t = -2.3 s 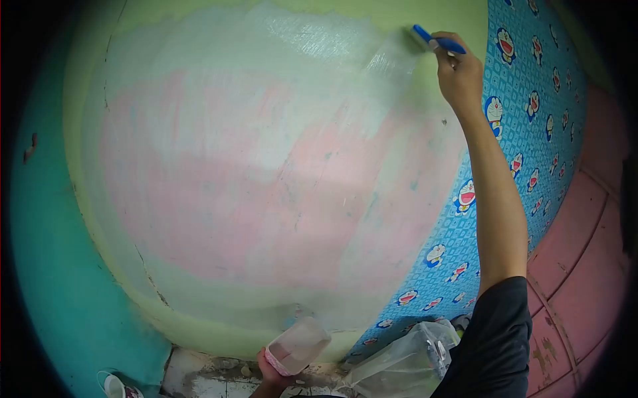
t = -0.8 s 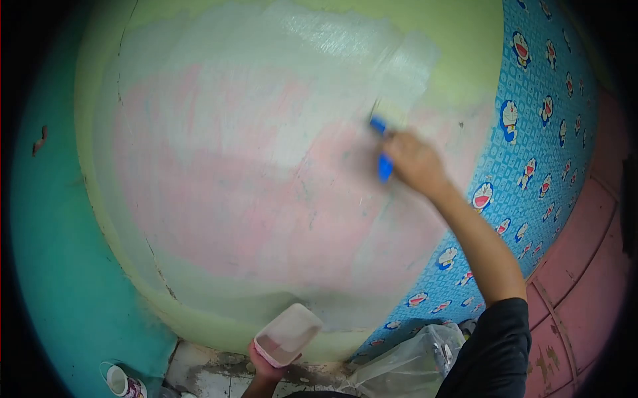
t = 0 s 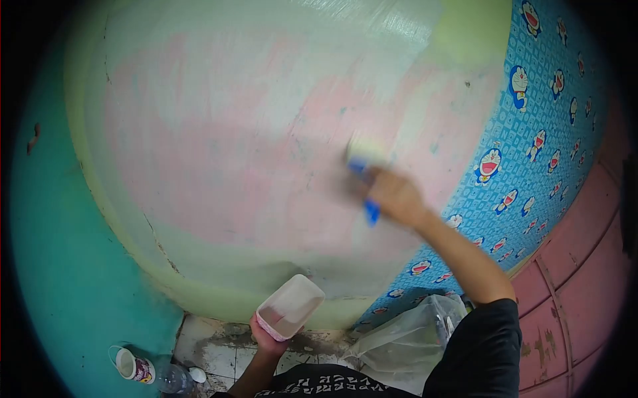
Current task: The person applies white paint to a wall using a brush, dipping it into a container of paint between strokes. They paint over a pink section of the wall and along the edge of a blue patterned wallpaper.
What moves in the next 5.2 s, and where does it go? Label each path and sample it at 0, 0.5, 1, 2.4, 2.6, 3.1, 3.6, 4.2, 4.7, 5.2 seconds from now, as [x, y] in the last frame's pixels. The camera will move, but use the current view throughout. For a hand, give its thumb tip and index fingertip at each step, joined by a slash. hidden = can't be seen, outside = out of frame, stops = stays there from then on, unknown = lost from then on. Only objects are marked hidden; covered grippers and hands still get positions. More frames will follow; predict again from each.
blue-handled paintbrush: [363, 174] [464, 33] [347, 155] [337, 145] [453, 21] [378, 148] [451, 36] [492, 21] [476, 21] [451, 53]
pink rectangular paint container: [290, 307] [290, 311] [287, 313] [292, 310] [292, 310] [313, 304] [332, 303] [348, 305] [346, 303] [341, 303]
left hand: [256, 312]/[278, 300] [255, 314]/[279, 303] [253, 315]/[277, 304] [259, 313]/[282, 302] [260, 315]/[282, 302] [280, 312]/[300, 298] [299, 314]/[319, 299] [319, 317]/[335, 301] [316, 317]/[334, 299] [311, 315]/[327, 298]
right hand: [374, 194]/[366, 188] [471, 31]/[468, 27] [362, 164]/[352, 148] [349, 153]/[340, 141] [460, 18]/[459, 13] [387, 158]/[381, 150] [457, 50]/[451, 37] [493, 31]/[493, 22] [485, 19]/[483, 12] [458, 50]/[450, 44]

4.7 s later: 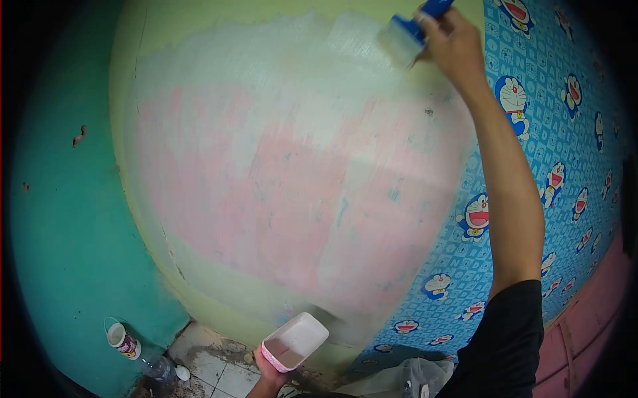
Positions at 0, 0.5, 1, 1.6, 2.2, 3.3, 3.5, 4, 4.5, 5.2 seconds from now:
blue-handled paintbrush: [415, 27] [359, 76] [368, 55] [352, 79] [356, 75] [307, 208] [332, 158] [340, 198] [373, 61] [401, 89]
pink rectangular paint container: [295, 341] [292, 340] [292, 344] [291, 347] [262, 335] [244, 334] [245, 334] [240, 334] [240, 333] [254, 333]
left hand: [260, 343]/[286, 334] [258, 340]/[281, 331] [257, 344]/[278, 336] [259, 345]/[281, 339] [233, 328]/[256, 325] [215, 324]/[238, 324] [215, 323]/[238, 324] [213, 323]/[236, 324] [214, 323]/[237, 325] [225, 325]/[247, 323]
right hand: [421, 20]/[423, 13] [359, 70]/[365, 66] [373, 68]/[368, 57] [366, 89]/[356, 77] [367, 80]/[359, 68] [321, 228]/[305, 215] [338, 166]/[335, 159] [355, 219]/[339, 204] [380, 75]/[374, 60] [402, 99]/[401, 85]

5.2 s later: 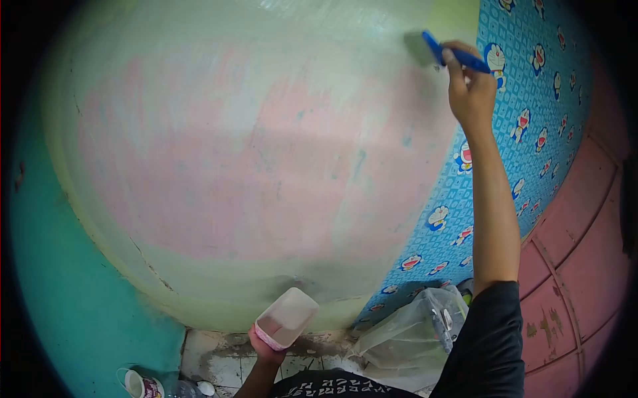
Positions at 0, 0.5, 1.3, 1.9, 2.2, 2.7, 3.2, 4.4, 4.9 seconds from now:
blue-handled paintbrush: [444, 53] [377, 117] [387, 226] [391, 276] [386, 281] [382, 299] [391, 297] [428, 240] [481, 114]
pink rectangular paint container: [286, 318] [297, 311] [311, 307] [344, 308] [356, 313] [364, 317] [361, 310] [355, 304] [365, 302]
left hand: [253, 324]/[274, 312] [266, 318]/[285, 303] [281, 322]/[297, 305] [311, 319]/[326, 300] [322, 319]/[336, 302] [331, 320]/[345, 303] [328, 318]/[345, 301] [324, 314]/[344, 300] [335, 310]/[357, 297]
right hand: [444, 61]/[443, 50] [387, 129]/[379, 113] [388, 229]/[388, 223] [394, 271]/[397, 264] [388, 275]/[393, 272] [379, 297]/[387, 291] [399, 288]/[402, 280] [440, 238]/[438, 237] [501, 120]/[498, 120]

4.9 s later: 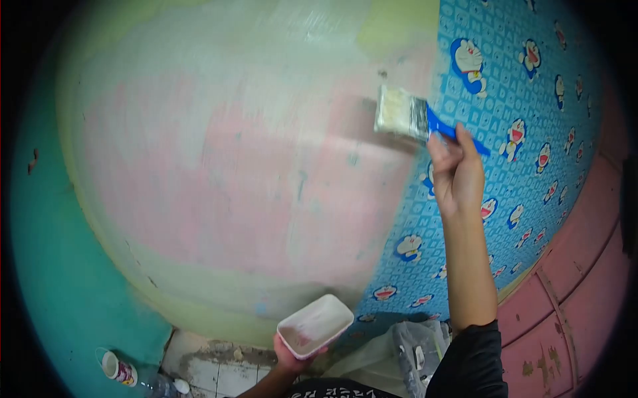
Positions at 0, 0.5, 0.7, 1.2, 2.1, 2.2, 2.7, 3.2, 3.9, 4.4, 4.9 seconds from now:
blue-handled paintbrush: [433, 121] outside [398, 12] [415, 1] outside [410, 6] [407, 61] [356, 123] [365, 108] [444, 3] [428, 67]
pink rectangular paint container: [315, 326] [303, 326] [301, 327] [308, 332] [307, 332] [307, 333] [311, 334] [301, 340] [266, 340] [268, 337] [309, 328]
left hand: [281, 328]/[308, 320] [280, 333]/[296, 320] [273, 329]/[293, 321] [278, 338]/[294, 327] [273, 336]/[290, 327] [272, 337]/[289, 328] [276, 336]/[301, 327] [267, 342]/[289, 332] [239, 342]/[261, 328] [268, 358]/[262, 328] [276, 332]/[299, 321]
right hand: [460, 125]/[458, 127] outside [404, 23]/[405, 10] outside outside [415, 17]/[413, 2] [412, 53]/[410, 48] [376, 140]/[360, 131] [383, 127]/[367, 111] [445, 5]/outside [433, 70]/[430, 68]

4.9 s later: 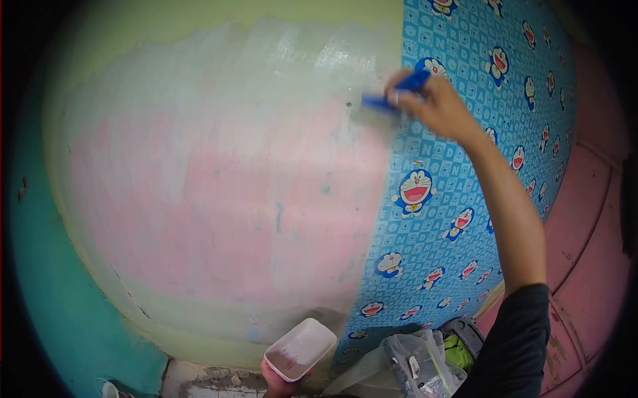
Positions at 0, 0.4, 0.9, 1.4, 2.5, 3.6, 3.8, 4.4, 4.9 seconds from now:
blue-handled paintbrush: [389, 97] [398, 49] [410, 22] [413, 63] [426, 71] [442, 59] [433, 38] [426, 36] [427, 37]
pink rectangular paint container: [300, 349] [304, 350] [304, 353] [308, 354] [308, 354] stops
left hand: [268, 355]/[290, 343] [269, 357]/[288, 346] [271, 361]/[288, 350] [274, 363]/[291, 351] [277, 365]/[294, 353] stops
right hand: [393, 99]/[390, 97] [405, 59]/[403, 47] [415, 20]/[414, 16] [420, 58]/[413, 54] [433, 56]/[433, 60] [446, 47]/[445, 53] [435, 31]/[437, 35] [426, 29]/[431, 34] [431, 23]/[433, 26]

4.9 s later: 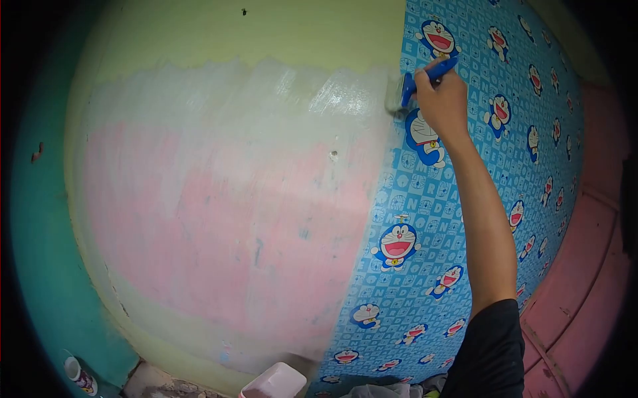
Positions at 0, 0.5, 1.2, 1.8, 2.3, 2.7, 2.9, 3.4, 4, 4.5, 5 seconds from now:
blue-handled paintbrush: [415, 86] [411, 101] [361, 169] [372, 115] [310, 305] [347, 232] [314, 341] [339, 285] [308, 361] [366, 366] [353, 379]
pink rectangular paint container: [274, 383] [276, 384] [266, 386] [268, 392] [248, 389] [227, 380] [224, 382] [219, 382] [237, 382] [283, 384] [311, 391]
left hand: [239, 393]/[257, 385] [241, 394]/[258, 386] [235, 396]/[252, 386] [235, 395]/[253, 387] [215, 388]/[238, 382] [193, 376]/[217, 372] [190, 376]/[214, 372] [188, 372]/[213, 372] [205, 375]/[229, 373] [246, 379]/[272, 375] [278, 383]/[298, 376]
right hand: [419, 70]/[422, 74] [414, 91]/[417, 95] [373, 174]/[368, 167] [380, 131]/[372, 116] [318, 315]/[310, 303] [352, 249]/[347, 240] [318, 358]/[309, 347] [351, 305]/[336, 294] [312, 374]/[307, 363] [382, 364]/[386, 361] [359, 375]/[364, 371]

